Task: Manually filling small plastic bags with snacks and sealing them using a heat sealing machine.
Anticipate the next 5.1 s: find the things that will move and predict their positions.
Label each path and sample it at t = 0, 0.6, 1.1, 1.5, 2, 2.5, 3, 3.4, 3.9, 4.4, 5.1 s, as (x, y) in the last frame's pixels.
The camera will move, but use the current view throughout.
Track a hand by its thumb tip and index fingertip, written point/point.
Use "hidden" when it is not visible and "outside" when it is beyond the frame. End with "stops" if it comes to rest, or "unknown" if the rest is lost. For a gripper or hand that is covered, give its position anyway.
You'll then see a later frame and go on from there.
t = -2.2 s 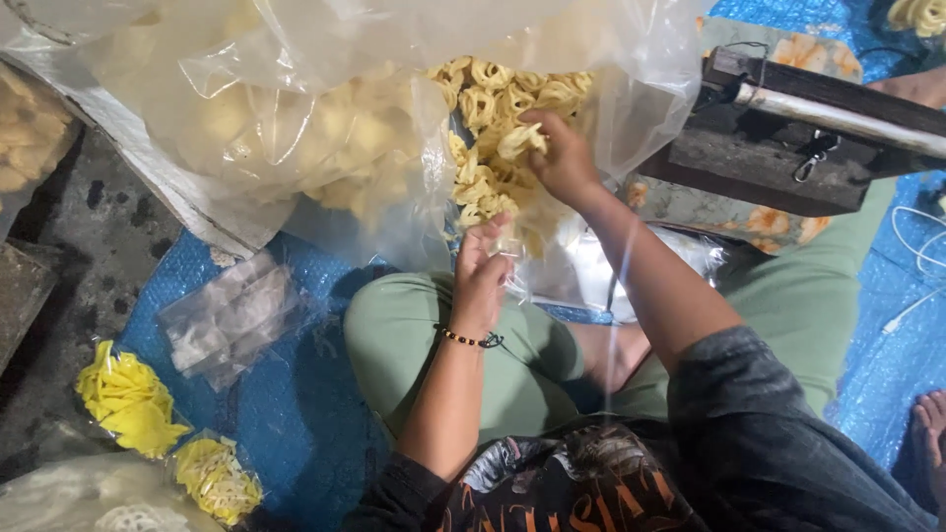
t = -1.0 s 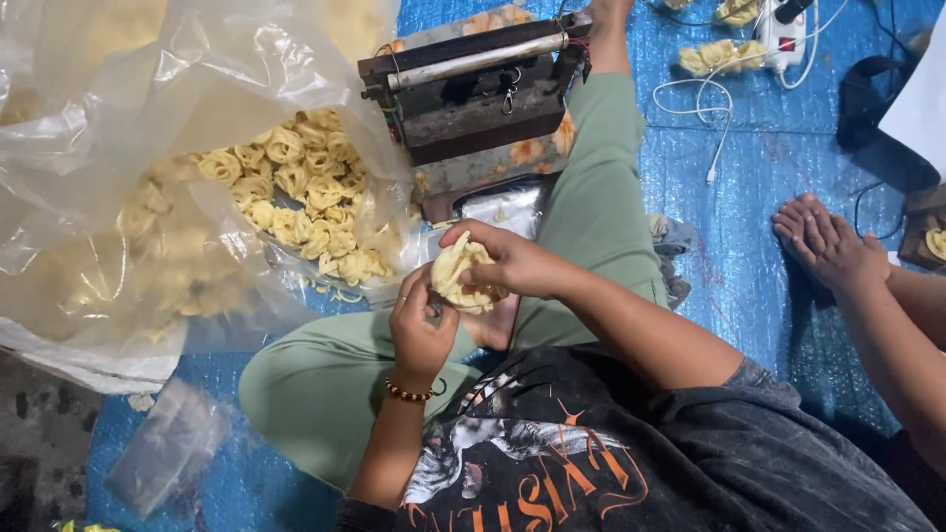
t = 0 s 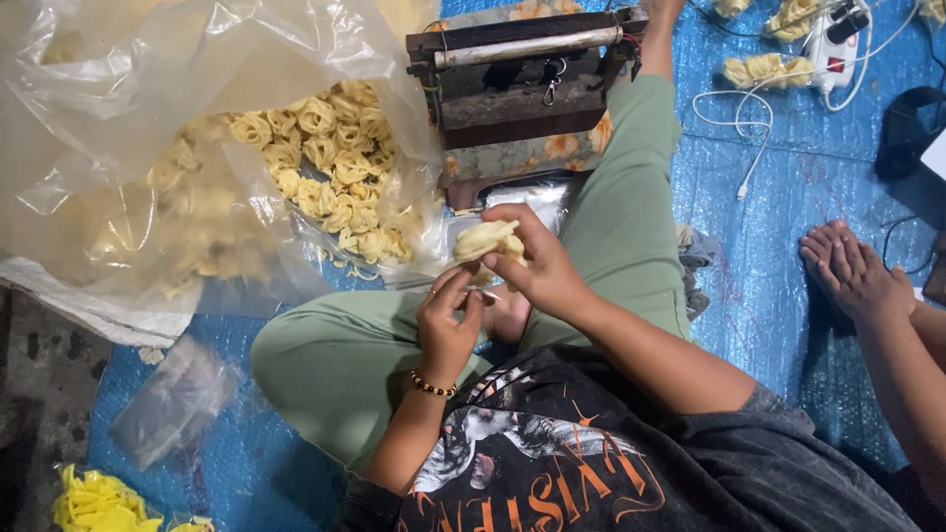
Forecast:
small clear plastic bag: (473, 290) (460, 295) (456, 309) (452, 324) (461, 359) (464, 354) (464, 337) (479, 349) (462, 318) (480, 317) (463, 349)
handful of yellow curly crackers: (488, 244) (461, 282) (469, 294) (452, 317) (459, 367) (461, 358) (464, 338) (479, 349) (462, 318) (480, 322) (461, 353)
left hand: (475, 292)/(477, 270) (450, 290)/(434, 247) (461, 301)/(445, 252) (448, 315)/(441, 259) (482, 337)/(475, 298) (482, 372)/(472, 313) (480, 383)/(464, 331) (488, 414)/(483, 363) (485, 370)/(455, 309) (483, 355)/(472, 305) (470, 369)/(460, 329)
right hand: (484, 260)/(484, 212) (488, 300)/(464, 250) (456, 297)/(441, 274) (457, 339)/(461, 304) (474, 328)/(470, 313) (464, 343)/(477, 314) (540, 274)/(544, 269) (674, 288)/(683, 270) (682, 263)/(687, 261) (517, 323)/(505, 284) (472, 334)/(467, 322)

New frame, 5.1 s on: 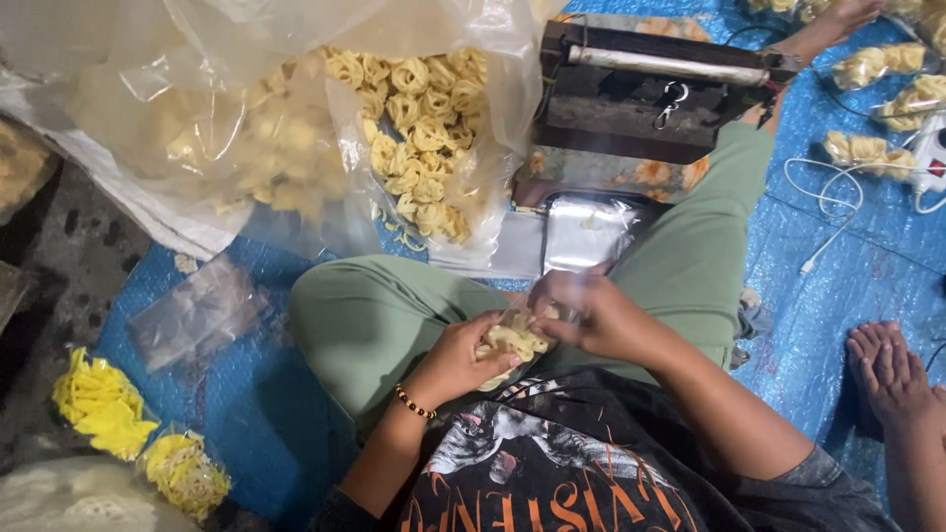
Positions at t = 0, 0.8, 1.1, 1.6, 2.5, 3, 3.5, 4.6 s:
small clear plastic bag: (516, 340) (494, 326) (481, 312) (477, 317) (514, 397) (521, 419) (523, 322) (575, 290)
handful of yellow curly crackers: (513, 343) (494, 326) (481, 312) (474, 334) (514, 410) (521, 428) (515, 327) (575, 293)
yellow curly cracker: hidden (429, 135) (432, 130) (470, 239) (498, 343) (504, 380) hidden hidden
left hand: (513, 361)/(511, 318) (497, 354)/(509, 308) (480, 335)/(494, 284) (475, 305)/(478, 270) (511, 353)/(524, 317) (513, 399)/(526, 357) (520, 321)/(520, 272) (524, 244)/(522, 242)
right hand: (536, 328)/(535, 315) (442, 155)/(424, 131) (441, 149)/(432, 132) (486, 233)/(475, 207) (511, 352)/(509, 349) (525, 389)/(527, 385) (569, 292)/(573, 256) (629, 262)/(636, 259)

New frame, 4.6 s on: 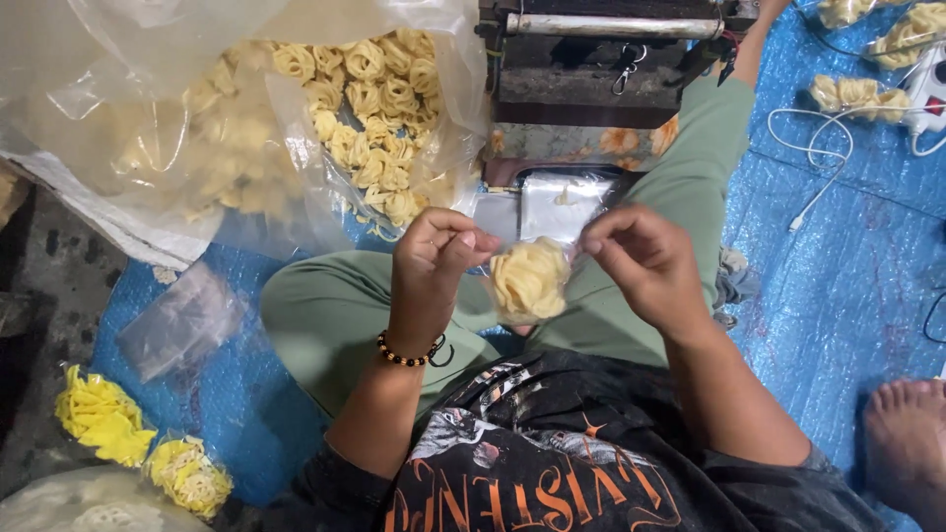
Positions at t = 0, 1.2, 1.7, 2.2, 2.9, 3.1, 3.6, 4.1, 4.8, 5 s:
small clear plastic bag: (529, 278) (597, 122) (606, 166) (573, 247) (561, 352) (560, 342) hidden hidden hidden hidden
handful of yellow curly crackers: (529, 281) (595, 133) (605, 165) (573, 247) (561, 352) (560, 342) hidden hidden hidden hidden
left hand: (473, 236)/(474, 234) (554, 57)/(554, 58) (587, 117)/(588, 120) (522, 189)/(535, 192) (533, 336)/(551, 320) (533, 322)/(551, 294) (535, 246)/(530, 225) (526, 264)/(514, 230) (541, 251)/(539, 249) (535, 249)/(533, 247)
right hand: (582, 245)/(589, 241) (660, 59)/(660, 59) (647, 125)/(658, 102) (698, 236)/(675, 229) (564, 371)/(559, 301) (575, 366)/(555, 304) (737, 215)/(729, 179) (691, 312)/(701, 292) (688, 308)/(698, 291) (723, 265)/(728, 250)

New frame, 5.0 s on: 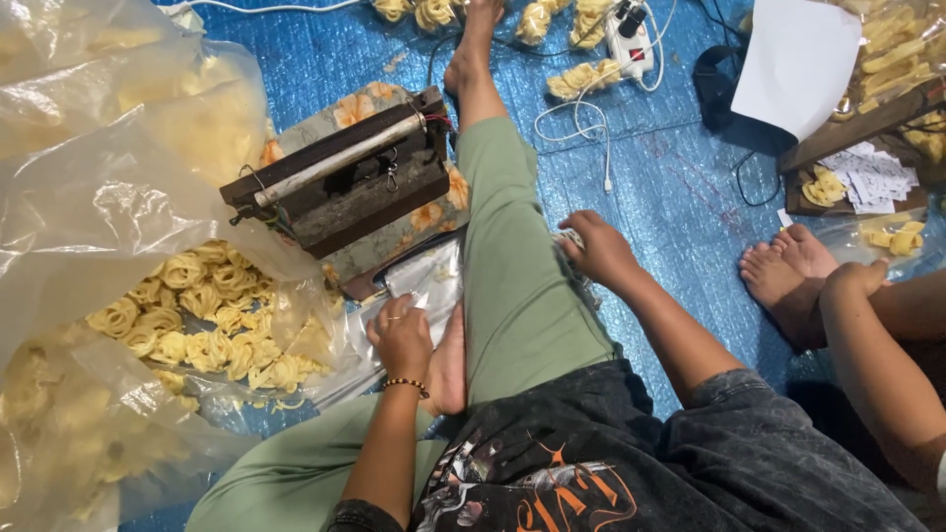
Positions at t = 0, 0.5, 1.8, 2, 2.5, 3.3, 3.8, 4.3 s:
small clear plastic bag: (424, 288) (423, 375) (323, 452) (312, 487) (338, 430) (310, 457) (297, 456) (300, 472)
left hand: (424, 320)/(421, 319) (414, 375)/(415, 379) (271, 483)/(255, 463) (253, 522)/(251, 511) (340, 490)/(317, 443) (264, 494)/(253, 470) (263, 473)/(253, 477) (248, 468)/(242, 464)
right hand: (564, 247)/(562, 231) (434, 373)/(429, 363) (397, 295)/(384, 290) (328, 357)/(308, 349) (308, 377)/(308, 381) (229, 318)/(210, 294) (248, 305)/(208, 271) (276, 297)/(242, 290)

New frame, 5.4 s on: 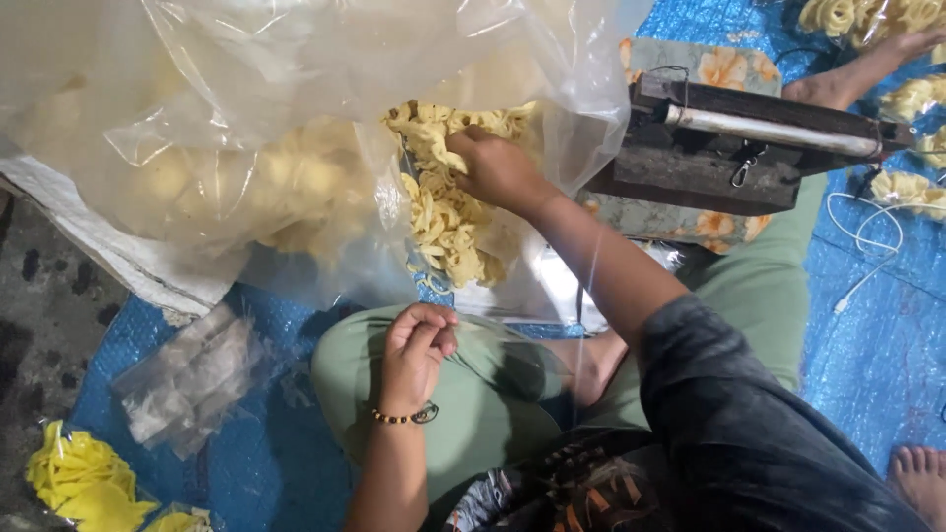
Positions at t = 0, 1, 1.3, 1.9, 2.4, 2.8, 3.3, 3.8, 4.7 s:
small clear plastic bag: (506, 352) (622, 349) (628, 347) (601, 359) (565, 373) (546, 396) (558, 378) (602, 383) (627, 376)
handful of yellow curly crackers: (435, 145) (620, 329) (628, 331) (604, 346) (569, 362) (543, 387) (674, 387) (612, 378) (627, 360)
left hand: (437, 315)/(441, 321) (627, 351)/(633, 317) (627, 351)/(637, 314) (573, 355)/(598, 333) (544, 380)/(561, 326) (523, 388)/(543, 352) (532, 382)/(554, 364) (578, 369)/(600, 319) (619, 377)/(638, 315)
right hand: (463, 177)/(455, 154) (648, 357)/(662, 341) (647, 354)/(657, 309) (620, 364)/(627, 331) (589, 387)/(597, 362) (567, 399)/(564, 398) (678, 346)/(674, 322) (651, 424)/(626, 393) (656, 398)/(654, 369)

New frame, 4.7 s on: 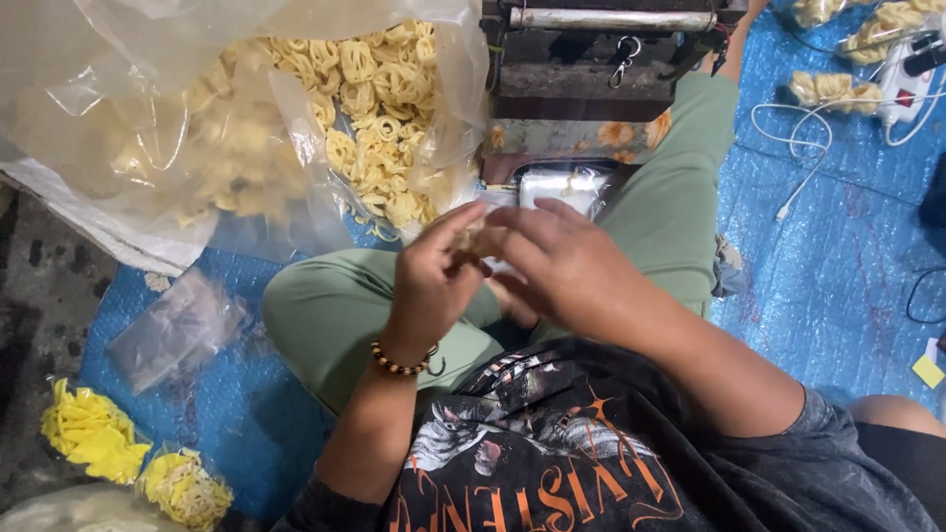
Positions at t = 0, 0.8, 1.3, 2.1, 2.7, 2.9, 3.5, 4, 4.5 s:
small clear plastic bag: (473, 254) (504, 306) (507, 338) (422, 357) (364, 304) (377, 296) (410, 286) (440, 354) (457, 358)
handful of yellow curly crackers: (473, 241) (513, 279) (508, 332) (425, 362) (366, 309) (377, 303) (414, 295) (443, 366) (458, 373)
yellow curly cracker: hidden hidden hidden (379, 148) (388, 149) (378, 147) (403, 263) (421, 305) (434, 302)
left hand: (477, 262)/(483, 201) (506, 302)/(511, 268) (507, 337)/(513, 308) (426, 384)/(436, 321) (370, 315)/(362, 265) (388, 305)/(371, 256) (443, 305)/(396, 255) (422, 317)/(434, 269) (425, 308)/(444, 269)
right hand: (499, 270)/(480, 237) (538, 218)/(548, 192) (525, 264)/(530, 261) (387, 149)/(384, 150) (405, 136)/(392, 122) (401, 131)/(384, 114) (411, 244)/(412, 234) (459, 316)/(467, 298) (453, 319)/(468, 309)

